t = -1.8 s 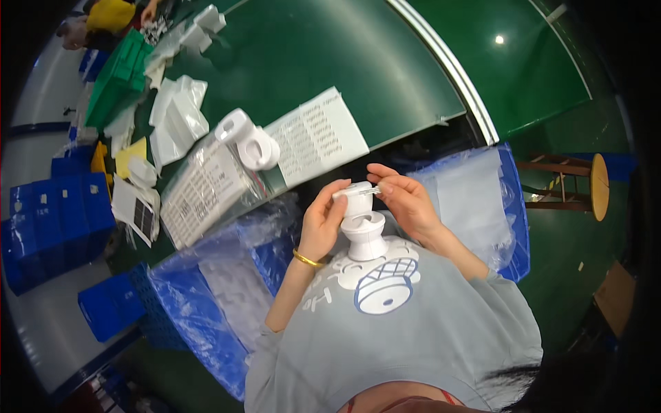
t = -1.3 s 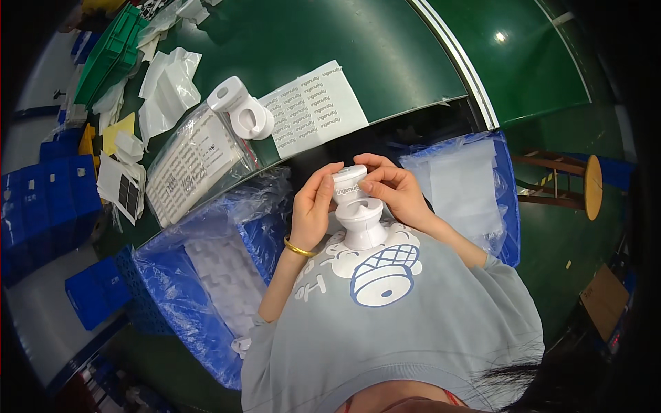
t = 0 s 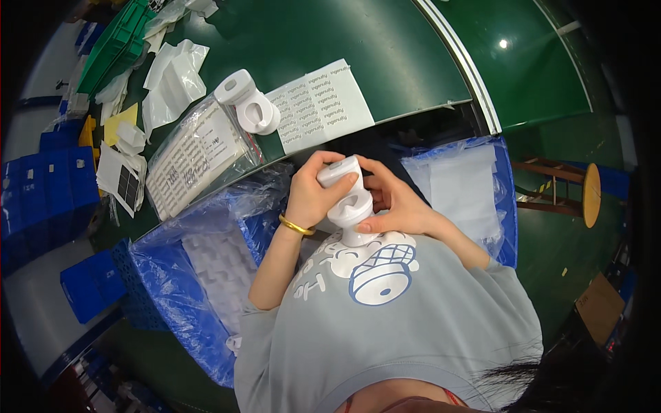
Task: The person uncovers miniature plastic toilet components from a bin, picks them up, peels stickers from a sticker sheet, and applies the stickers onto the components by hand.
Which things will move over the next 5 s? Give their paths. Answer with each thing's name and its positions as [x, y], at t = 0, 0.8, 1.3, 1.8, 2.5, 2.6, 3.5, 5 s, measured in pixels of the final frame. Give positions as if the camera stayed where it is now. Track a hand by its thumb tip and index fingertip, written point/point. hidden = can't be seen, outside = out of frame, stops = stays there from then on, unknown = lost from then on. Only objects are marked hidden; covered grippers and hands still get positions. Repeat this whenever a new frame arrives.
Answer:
white miniature toilet: [349, 200] [262, 137] [239, 149] [213, 280] [242, 307] [242, 307] hidden hidden
white miniature toilet: [249, 103] [249, 103] [200, 103] [185, 295] [225, 320] [224, 321] hidden hidden
white miniature toilet: [463, 7] [463, 7] [463, 7] [463, 7] [463, 7] [463, 7] [463, 7] [486, 37]
left hand: [351, 179]/[343, 162] [247, 115]/[236, 100] [215, 127]/[225, 108] [197, 281]/[198, 283] [232, 310]/[229, 317] [231, 311]/[230, 319] [244, 320]/[253, 326] [167, 269]/[158, 269]
right hand: [362, 230]/[357, 162] [380, 152]/[376, 125] [380, 156]/[377, 132] [381, 168]/[380, 161] [384, 170]/[384, 160] [384, 171]/[384, 161] [387, 178]/[386, 170] [473, 48]/[491, 44]

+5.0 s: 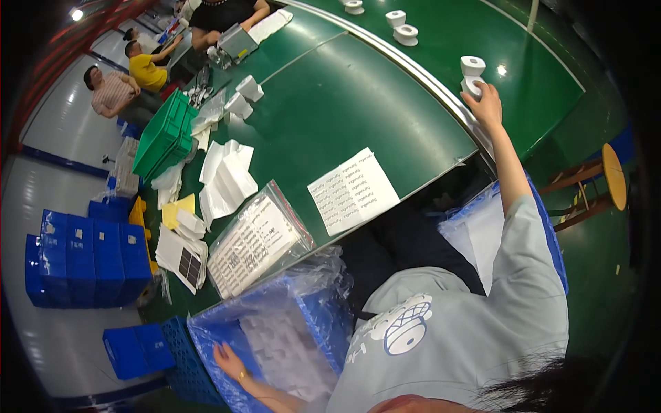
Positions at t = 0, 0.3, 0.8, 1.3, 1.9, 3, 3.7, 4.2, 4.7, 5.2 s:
white miniature toilet: [472, 78] [417, 120] [334, 217] [346, 225] [357, 220] [325, 182] [313, 154] stops
white printed sticker sheet: [352, 192] [352, 192] [352, 192] [352, 192] [359, 182] [378, 200] [382, 226] [381, 241] [383, 242] [371, 192]
left hand: [226, 344]/[216, 343] [314, 236]/[290, 206] [325, 203]/[330, 192] [330, 211]/[337, 197] [347, 202]/[354, 188] [319, 175]/[310, 158] [379, 195]/[373, 178] [380, 199]/[372, 179] [377, 200]/[373, 178] [372, 175]/[366, 160]
right hand: [466, 94]/[479, 82] [426, 151]/[433, 132] [384, 158]/[385, 150] [383, 204]/[383, 185] [378, 157]/[383, 143] [383, 168]/[387, 166] [395, 187]/[392, 187] [393, 203]/[391, 193] [400, 181]/[393, 180] [416, 156]/[415, 151]

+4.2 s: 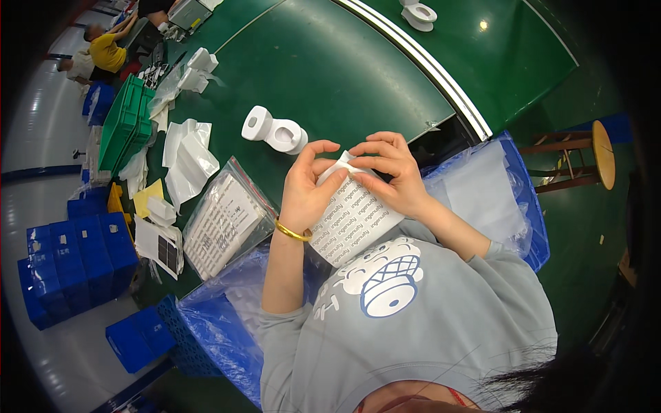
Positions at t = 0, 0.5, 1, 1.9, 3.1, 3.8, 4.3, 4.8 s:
white miniature toilet: [417, 13] [417, 13] [417, 13] [417, 13] [331, 178] [336, 223] stops
white printed sticker sheet: [351, 211] [354, 210] [339, 157] stops
small clear logo sticker: hidden hidden [378, 122] [351, 148] [370, 115] [339, 203] stops
left hand: [345, 173]/[336, 150] [343, 173]/[337, 149] [336, 144]/[329, 128] [346, 156]/[345, 151] [318, 173]/[295, 148] [319, 204]/[321, 187] stops
right hand: [360, 177]/[357, 166] [367, 151]/[359, 149] [385, 124]/[384, 118] [364, 144]/[363, 140] [361, 180]/[380, 129] [356, 198]/[353, 198] [352, 202]/[349, 199] [352, 203]/[350, 201]

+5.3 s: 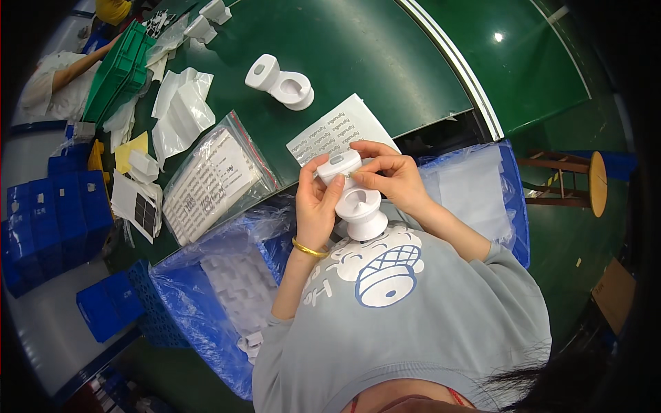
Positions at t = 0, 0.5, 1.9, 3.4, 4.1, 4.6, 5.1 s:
white miniature toilet: [352, 194] [349, 196] [250, 118] stops
white printed sticker sheet: [341, 130] [341, 130] [355, 141] [365, 165] [360, 162] [363, 168] [363, 168]
left hand: [340, 179]/[328, 158] [337, 179]/[321, 164] [305, 129]/[294, 113] [335, 152]/[331, 146] [328, 147]/[322, 144] [328, 144]/[330, 137] [332, 137]/[331, 135]
right hand: [359, 180]/[358, 177] [365, 224]/[352, 161] [398, 153]/[392, 153] [398, 150]/[395, 141] [398, 142]/[395, 142] stops

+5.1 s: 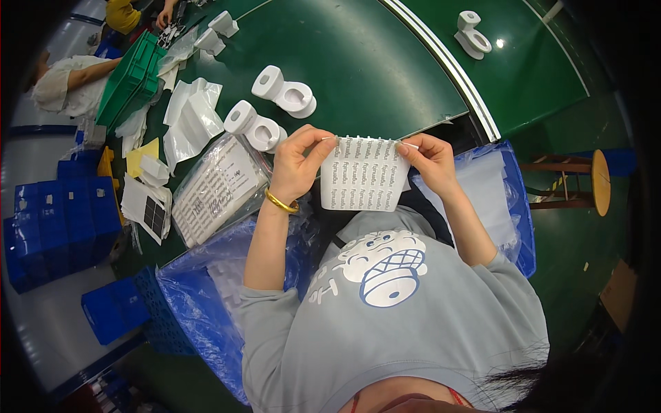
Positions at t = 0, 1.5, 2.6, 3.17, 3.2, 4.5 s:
white miniature toilet: [472, 35] [472, 35] [377, 128] [357, 206] stops
white printed sticker sheet: [364, 174] [362, 106] [364, 112] stops
small clear logo sticker: hidden hidden [413, 103] [353, 197] stops
left hand: [333, 144]/[332, 143] [397, 138]/[380, 101] [354, 136]/[328, 106] [327, 188]/[341, 176] [326, 189]/[341, 176] [350, 200]/[340, 180]
right hand: [401, 148]/[397, 149] [402, 122]/[405, 120] [371, 168]/[422, 114] [370, 193]/[365, 190] [370, 193]/[365, 190] [372, 191]/[367, 179]

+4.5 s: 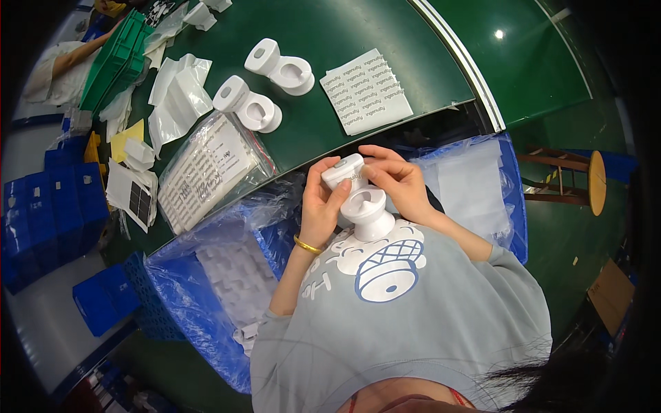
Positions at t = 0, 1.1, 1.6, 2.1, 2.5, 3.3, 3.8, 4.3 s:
white miniature toilet: [248, 104] [248, 104] [248, 104] [228, 93] [234, 92] [201, 275] [223, 313] [234, 319]
white miniature toilet: [358, 196] [354, 187] [296, 124] [278, 120] [281, 110] [237, 279] [244, 308] [246, 306]
small clear logo sticker: [353, 180] [343, 171] hidden hidden hidden hidden hidden hidden
left hand: [348, 184]/[336, 162] [334, 182]/[318, 145] [293, 129]/[279, 106] [270, 117]/[256, 101] [268, 107]/[252, 97] [242, 261]/[221, 258] [235, 298]/[230, 305] [239, 299]/[233, 305]
right hand: [371, 175]/[366, 162] [374, 212]/[353, 154] [356, 168]/[351, 138] [373, 150]/[369, 136] [391, 131]/[389, 121] [425, 78]/[430, 65] [430, 68]/[439, 55] [431, 62]/[443, 48]

